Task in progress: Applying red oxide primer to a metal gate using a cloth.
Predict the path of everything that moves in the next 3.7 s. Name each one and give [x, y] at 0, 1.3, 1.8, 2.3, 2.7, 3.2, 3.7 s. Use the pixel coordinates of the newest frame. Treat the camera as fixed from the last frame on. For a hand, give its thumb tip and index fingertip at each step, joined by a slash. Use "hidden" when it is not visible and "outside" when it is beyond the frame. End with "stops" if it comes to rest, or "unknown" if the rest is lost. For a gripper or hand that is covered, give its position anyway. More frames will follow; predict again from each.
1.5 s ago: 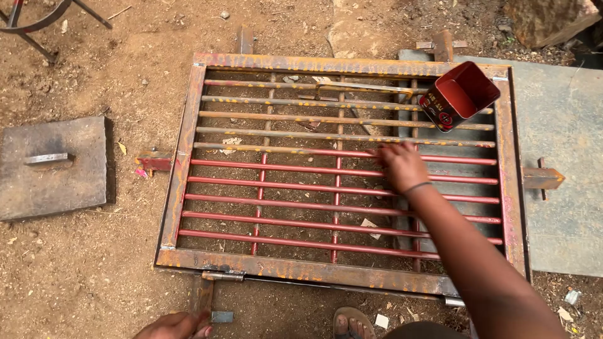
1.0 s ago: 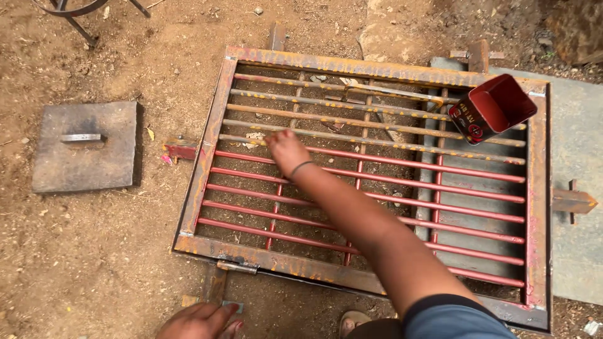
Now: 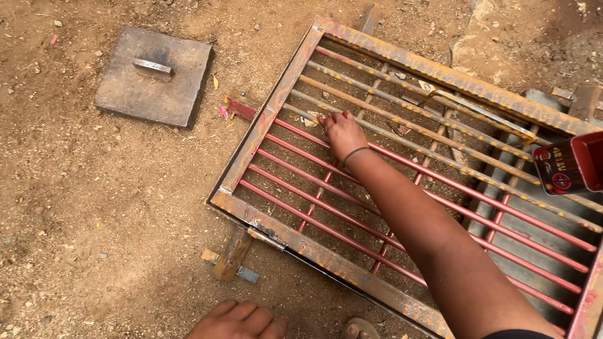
red primer-soaked cloth: [325, 122] [308, 109] [378, 148] [303, 116] [488, 210] [479, 181] [330, 107]
right hand: [338, 135]/[332, 121] [309, 110]/[315, 110] [371, 148]/[375, 142] [313, 120]/[306, 112] [487, 213]/[484, 198] [480, 183]/[484, 164] [338, 120]/[334, 108]

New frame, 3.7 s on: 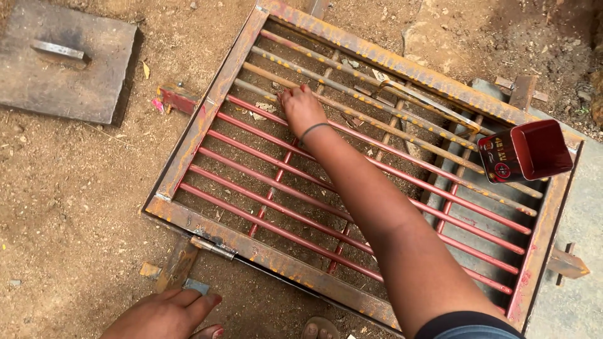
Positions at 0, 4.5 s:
right hand: [292, 112]/[288, 100] [267, 93]/[270, 94]

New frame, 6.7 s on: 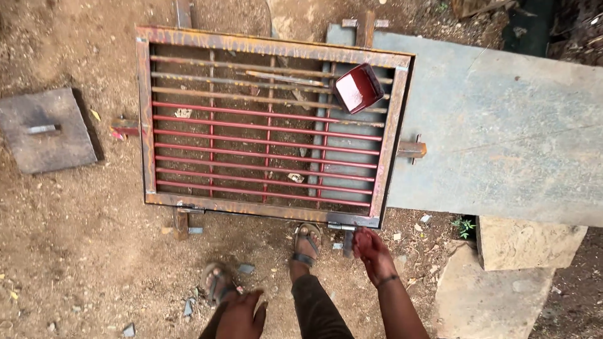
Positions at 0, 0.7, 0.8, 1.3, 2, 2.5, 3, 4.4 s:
red primer-soaked cloth: [363, 244] [339, 128] [337, 126] [366, 123] [376, 122] [332, 119] [378, 121] [369, 118]
left hand: [261, 307]/[260, 290] [333, 261]/[325, 256] [338, 249]/[333, 240] [344, 246]/[338, 243] [345, 236]/[341, 235] stops
right hand: [360, 250]/[361, 229] [342, 134]/[340, 118] [337, 133]/[335, 115] [367, 134]/[367, 120] [375, 131]/[373, 120] [335, 131]/[329, 117] [375, 130]/[374, 121] [369, 128]/[367, 120]

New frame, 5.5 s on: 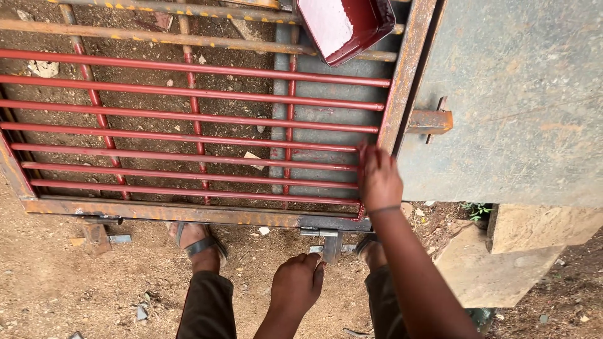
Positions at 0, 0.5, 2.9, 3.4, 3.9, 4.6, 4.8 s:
square black and red paint tin: [344, 24] [344, 24] [513, 113] stops
red primer-soaked cloth: [364, 155] [385, 96] hidden [396, 246] [524, 121] [508, 106] [511, 107]
left hand: [321, 266]/[316, 260] [320, 265]/[315, 260] [487, 117]/[486, 93] [425, 187]/[413, 175] [261, 263]/[278, 262] [268, 269]/[273, 267] [272, 269]/[276, 268]
right hand: [363, 156]/[368, 146] [385, 105]/[393, 84] unknown

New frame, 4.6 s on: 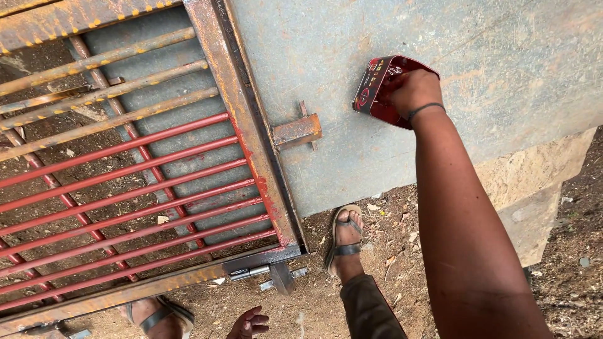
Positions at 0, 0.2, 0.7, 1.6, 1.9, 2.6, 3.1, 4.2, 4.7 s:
red primer-soaked cloth: [393, 85] [396, 84] [402, 93] [408, 92] [410, 90] [433, 77] [402, 76] [414, 87] [414, 84]
left hand: [247, 315]/[258, 308] [251, 314]/[261, 308] [256, 311]/[264, 305] [258, 307]/[265, 302] [256, 307]/[265, 302] stops
right hand: [391, 96]/[394, 87] [389, 89]/[396, 79] [407, 100]/[406, 83] [418, 90]/[413, 78] [426, 96]/[430, 90] [465, 86]/[458, 84] [403, 98]/[402, 76] [415, 93]/[416, 79] [414, 91]/[411, 75]

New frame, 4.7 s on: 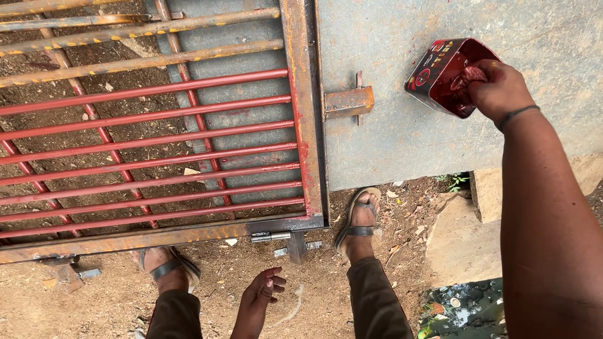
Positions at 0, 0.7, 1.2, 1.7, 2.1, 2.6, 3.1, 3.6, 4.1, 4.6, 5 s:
red primer-soaked cloth: [469, 78] [462, 79] [457, 78] [456, 81] [457, 76] [455, 78] [455, 78] [456, 77] [473, 75] [476, 78] [469, 105]
left hand: [269, 276]/[280, 270] [268, 276]/[279, 271] [272, 278]/[279, 271] [274, 280]/[280, 272] [273, 279]/[279, 271] [273, 279]/[279, 271] [272, 279]/[279, 271] [271, 278]/[279, 270] [272, 279]/[279, 271] [272, 275]/[279, 268] [274, 267]/[274, 254]
right hand: [468, 85]/[467, 68] [456, 93]/[461, 71] [447, 82]/[461, 74] [453, 86]/[460, 72] [450, 79]/[461, 72] [453, 85]/[462, 77] [455, 86]/[470, 78] [459, 85]/[472, 78] [467, 95]/[483, 70] [483, 79]/[487, 65] [477, 97]/[484, 93]

